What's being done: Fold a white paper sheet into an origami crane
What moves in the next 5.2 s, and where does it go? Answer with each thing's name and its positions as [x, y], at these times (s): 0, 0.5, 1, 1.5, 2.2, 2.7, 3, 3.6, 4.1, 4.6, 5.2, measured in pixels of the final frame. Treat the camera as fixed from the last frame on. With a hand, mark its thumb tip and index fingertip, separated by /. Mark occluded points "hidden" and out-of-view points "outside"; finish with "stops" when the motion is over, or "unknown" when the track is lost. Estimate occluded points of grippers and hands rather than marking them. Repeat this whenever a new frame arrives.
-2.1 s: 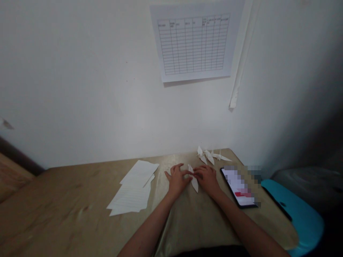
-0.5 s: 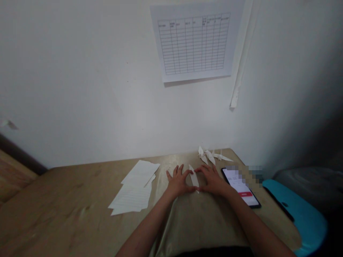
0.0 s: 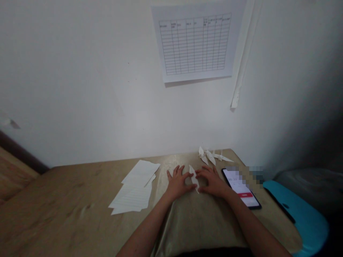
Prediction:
left hand: [196, 187]/[192, 175] [195, 186]/[195, 175] [196, 186]/[192, 169] [196, 186]/[191, 165] [193, 180]/[191, 171] [197, 188]/[192, 171] [198, 196]/[192, 170] [193, 186]/[193, 174] [193, 180]/[193, 179] stops
right hand: [200, 190]/[196, 177] [199, 184]/[197, 181] [199, 185]/[197, 181] [200, 184]/[197, 181] [201, 179]/[194, 176] [200, 179]/[194, 177] [201, 180]/[195, 177] [199, 179]/[195, 178] [200, 177]/[195, 177] [199, 177]/[197, 178] [197, 175]/[198, 176]

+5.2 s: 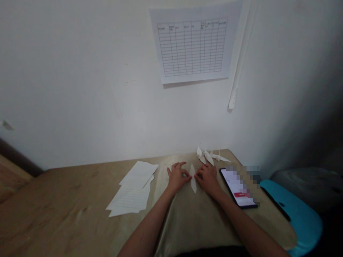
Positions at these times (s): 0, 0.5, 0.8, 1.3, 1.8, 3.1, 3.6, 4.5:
left hand: [191, 178]/[190, 178] [191, 176]/[190, 176] [191, 177]/[190, 174] [191, 176]/[190, 168] [192, 177]/[192, 174] [192, 177]/[188, 165] [192, 177]/[188, 167] [191, 178]/[186, 168]
right hand: [196, 175]/[196, 177] [196, 175]/[196, 177] [196, 175]/[197, 178] [195, 175]/[196, 174] [195, 175]/[195, 174] [196, 175]/[195, 168] [196, 176]/[194, 172] [195, 176]/[193, 174]

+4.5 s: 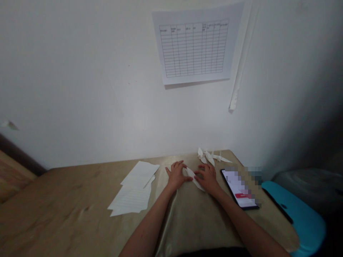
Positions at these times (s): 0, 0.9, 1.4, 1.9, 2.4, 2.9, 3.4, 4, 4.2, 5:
partly folded white paper crane: [195, 180] [194, 172] [195, 179] [195, 180] [195, 180] [193, 178] [193, 173] stops
left hand: [191, 178]/[187, 168] [188, 171]/[188, 168] [191, 176]/[190, 170] [192, 180]/[192, 178] [193, 183]/[193, 179] [192, 182]/[193, 179] [193, 180]/[193, 178] [192, 177]/[192, 176] stops

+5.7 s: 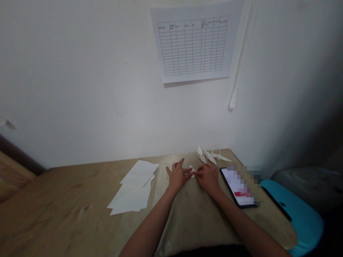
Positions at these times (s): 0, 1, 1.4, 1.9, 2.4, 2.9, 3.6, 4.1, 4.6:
left hand: [192, 174]/[192, 169] [193, 177]/[192, 172] [193, 177]/[193, 174] [193, 177]/[190, 168] [193, 176]/[188, 164] [193, 178]/[189, 165] [192, 175]/[191, 162] [192, 174]/[193, 171] [193, 174]/[194, 171]

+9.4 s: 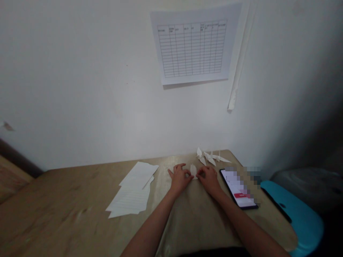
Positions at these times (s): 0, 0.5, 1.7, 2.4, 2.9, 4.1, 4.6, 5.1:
left hand: [192, 177]/[191, 176] [193, 179]/[195, 176] [194, 178]/[193, 167] [192, 178]/[192, 169] [192, 177]/[191, 171] [192, 176]/[192, 174] [193, 176]/[193, 174] [192, 179]/[192, 177]

